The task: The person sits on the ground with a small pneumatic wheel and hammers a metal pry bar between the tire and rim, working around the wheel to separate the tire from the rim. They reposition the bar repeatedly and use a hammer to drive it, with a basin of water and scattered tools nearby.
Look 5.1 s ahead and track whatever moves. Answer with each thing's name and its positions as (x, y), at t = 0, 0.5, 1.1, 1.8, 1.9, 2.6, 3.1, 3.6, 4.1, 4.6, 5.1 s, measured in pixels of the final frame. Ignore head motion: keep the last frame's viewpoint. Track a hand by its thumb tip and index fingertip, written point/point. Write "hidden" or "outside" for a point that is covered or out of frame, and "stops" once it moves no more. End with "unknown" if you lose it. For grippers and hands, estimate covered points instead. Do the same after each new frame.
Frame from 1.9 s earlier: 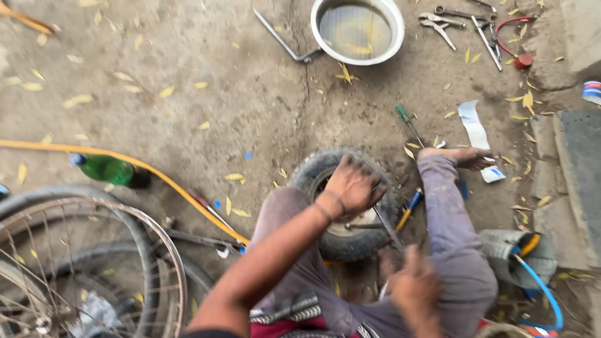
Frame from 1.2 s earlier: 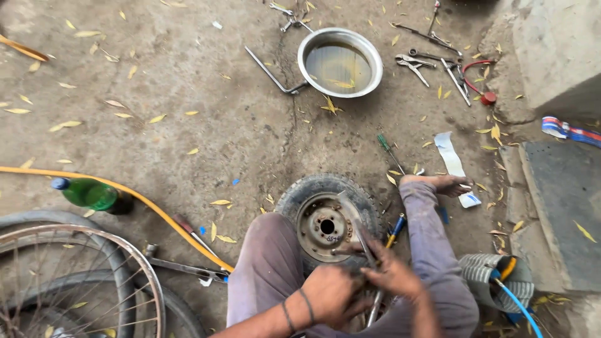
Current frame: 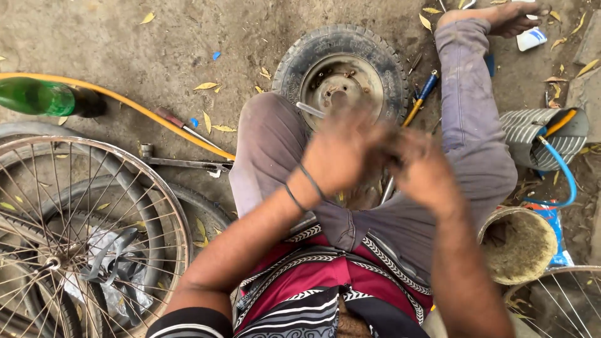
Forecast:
metal T-handle socket wrench: (362, 136) (407, 131) (377, 119) (363, 129) (370, 132) (377, 123) (398, 118) (401, 122) (384, 132) (372, 128) (381, 125)
left hand: (379, 154)/(383, 119) (366, 204)/(359, 171) (363, 144)/(356, 128) (370, 92)/(350, 89) (370, 138)/(355, 124) (394, 91)/(385, 69) (400, 151)/(391, 112) (410, 111)/(394, 119) (409, 122)/(408, 123) (408, 126)/(401, 122) (410, 135)/(396, 134)
right hand: (379, 163)/(370, 137) (393, 115)/(452, 86) (378, 111)/(390, 82) (382, 131)/(387, 122) (397, 100)/(413, 95) (388, 125)/(393, 116) (345, 75)/(353, 17) (409, 156)/(441, 122) (303, 201)/(301, 180) (315, 117)/(342, 73) (449, 125)/(451, 144)

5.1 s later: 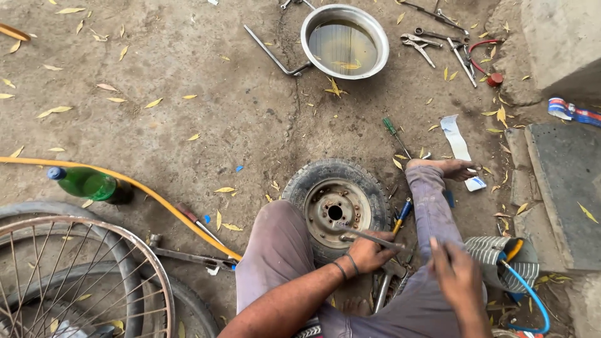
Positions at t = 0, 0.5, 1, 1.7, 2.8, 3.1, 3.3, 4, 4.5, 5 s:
metal T-handle socket wrench: (374, 239) (386, 235) (375, 245) (384, 243) (367, 249) (389, 234) (390, 234) (374, 241) (337, 224) (353, 245)
left hand: (399, 249)/(387, 249) (391, 243)/(388, 239) (384, 241)/(384, 237) (382, 244)/(378, 238) (375, 255)/(379, 250) (381, 243)/(381, 238) (380, 259)/(383, 241) (334, 239)/(348, 231) (328, 220)/(334, 212) (353, 202)/(340, 192)
right hand: (430, 243)/(434, 260) (352, 324)/(361, 319) (329, 249)/(343, 240) (328, 276)/(343, 271) (350, 276)/(352, 269) (407, 272)/(415, 279) (373, 250)/(392, 240) (383, 264)/(388, 255) (355, 255)/(363, 246) (367, 265)/(384, 256)

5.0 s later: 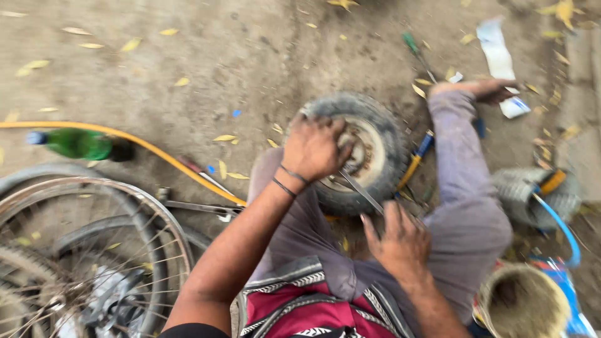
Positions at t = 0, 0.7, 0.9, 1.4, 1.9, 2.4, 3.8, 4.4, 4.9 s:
metal T-handle socket wrench: (357, 188) (365, 176) (361, 165) (353, 172) (360, 166) (360, 176) (365, 171) (378, 180) (365, 157)
left hand: (356, 141)/(341, 129) (343, 222)/(327, 208) (356, 189)/(347, 172) (329, 175)/(316, 162) (368, 200)/(361, 176) (331, 195)/(325, 179) (358, 236)/(350, 208) (373, 208)/(369, 169) (378, 154)/(365, 155)
right hand: (373, 207)/(392, 198) (351, 173)/(369, 152) (358, 172)/(345, 143) (381, 153)/(395, 138) (358, 189)/(349, 144) (395, 136)/(409, 145) (359, 170)/(388, 132) (419, 114)/(425, 121) (310, 245)/(325, 239)

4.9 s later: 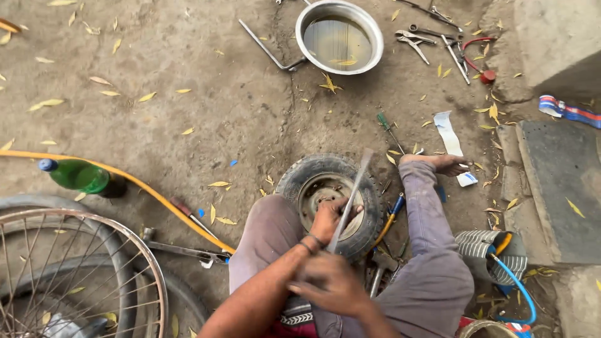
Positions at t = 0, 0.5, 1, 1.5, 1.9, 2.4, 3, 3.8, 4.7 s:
metal T-handle socket wrench: (347, 210) (339, 223) (360, 238) (352, 232) (340, 201) (345, 211) (344, 234) (341, 234) (351, 238)
left hand: (358, 209)/(346, 210) (369, 215)/(360, 216) (366, 236)/(364, 231) (362, 239)/(359, 237) (356, 217)/(353, 217) (349, 223)/(351, 215) (342, 237)/(348, 229) (344, 233)/(349, 222) (354, 246)/(358, 241)
right hand: (296, 290)/(311, 285) (287, 247)/(296, 222) (358, 198)/(367, 199) (385, 223)/(400, 231) (309, 278)/(331, 269) (331, 235)/(336, 230) (335, 254)/(340, 230) (349, 240)/(336, 224) (355, 251)/(345, 234)

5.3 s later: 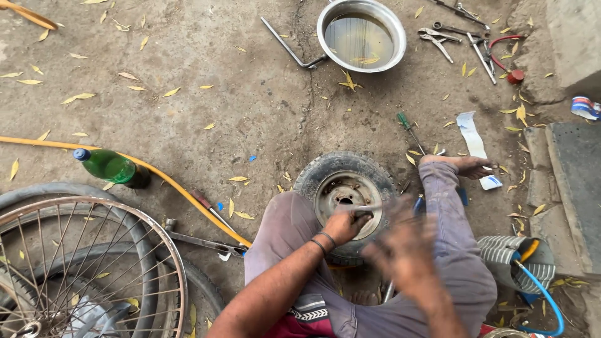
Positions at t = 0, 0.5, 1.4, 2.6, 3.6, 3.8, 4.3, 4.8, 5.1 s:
metal T-handle socket wrench: (359, 209) (360, 227) (382, 230) (358, 191) (376, 210) (364, 198) (347, 217) (351, 200) (337, 200)
left hand: (368, 223)/(367, 214) (366, 227)/(371, 216) (325, 205)/(335, 200) (341, 191)/(327, 190) (368, 218)/(364, 210) (383, 214)/(377, 208) (368, 210)/(357, 218) (372, 205)/(366, 203) (351, 193)/(346, 199)
right hand: (362, 243)/(368, 218) (393, 249)/(410, 232) (386, 252)/(390, 242) (377, 178)/(390, 175) (378, 176)/(397, 153) (308, 184)/(315, 128) (387, 172)/(413, 140) (275, 204)/(289, 194) (294, 270)/(315, 265)

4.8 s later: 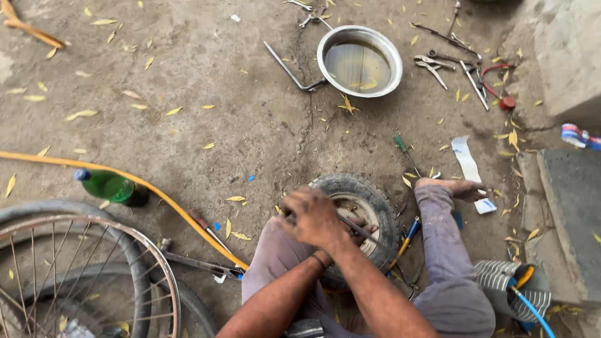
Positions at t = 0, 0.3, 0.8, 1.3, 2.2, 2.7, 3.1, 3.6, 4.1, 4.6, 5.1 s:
metal T-handle socket wrench: (347, 223) (333, 223) (334, 224) (352, 238) (354, 249) (352, 235) (337, 239) (353, 233) (349, 236) (355, 230) (352, 242)
left hand: (369, 229)/(362, 227) (348, 216)/(342, 222) (355, 213)/(350, 212) (359, 229)/(351, 227) (364, 238)/(358, 237) (358, 234)/(345, 238) (356, 227)/(349, 230) (363, 236)/(356, 231) (359, 237)/(350, 236) (361, 237)/(359, 236) (359, 240)/(353, 234)
right hand: (273, 227)/(287, 217) (289, 295)/(311, 290) (257, 277)/(274, 259) (316, 211)/(352, 185) (343, 207)/(369, 203) (376, 238)/(386, 248) (283, 290)/(287, 260) (326, 228)/(347, 189) (360, 259)/(370, 217) (335, 301)/(340, 278) (391, 253)/(386, 252)

